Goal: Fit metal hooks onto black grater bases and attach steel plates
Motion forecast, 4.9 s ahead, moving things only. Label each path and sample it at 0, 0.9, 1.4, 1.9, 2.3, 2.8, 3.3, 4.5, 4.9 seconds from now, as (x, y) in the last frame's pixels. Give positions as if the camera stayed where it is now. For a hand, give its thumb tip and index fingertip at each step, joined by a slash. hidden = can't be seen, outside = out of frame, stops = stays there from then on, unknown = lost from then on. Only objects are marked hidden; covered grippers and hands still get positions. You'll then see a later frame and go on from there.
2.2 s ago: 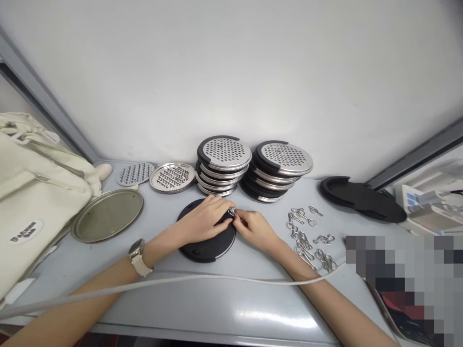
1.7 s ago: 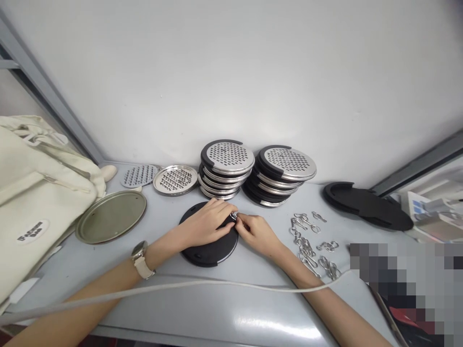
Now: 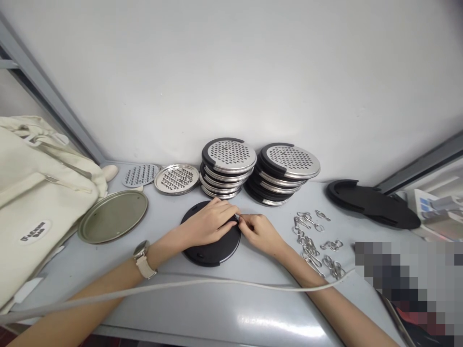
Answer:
right hand: (240, 221)/(248, 232) (240, 221)/(247, 232) (239, 221)/(247, 232) (239, 220)/(245, 233) (239, 220)/(245, 232) (239, 218)/(243, 232) (239, 217)/(243, 231) (240, 218)/(242, 225) (240, 219)/(238, 226)

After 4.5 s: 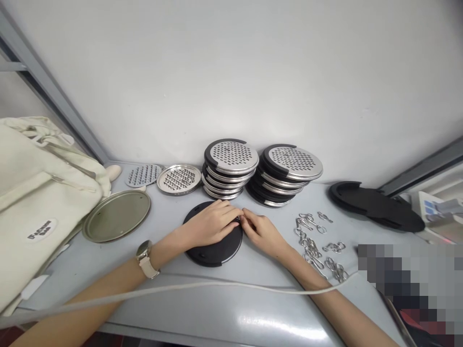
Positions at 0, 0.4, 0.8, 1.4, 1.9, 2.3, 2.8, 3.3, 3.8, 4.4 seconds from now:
left hand: (237, 223)/(242, 219) (236, 221)/(244, 216) (236, 223)/(245, 217) (234, 225)/(244, 217) (234, 225)/(244, 218) (235, 226)/(243, 216) (234, 226)/(244, 216) (234, 226)/(245, 217) (235, 227)/(246, 218) (235, 227)/(250, 210)
right hand: (242, 218)/(243, 226) (242, 219)/(240, 226) (242, 219)/(239, 225) (241, 222)/(243, 231) (242, 224)/(246, 232) (244, 227)/(250, 233) (242, 224)/(247, 232) stops

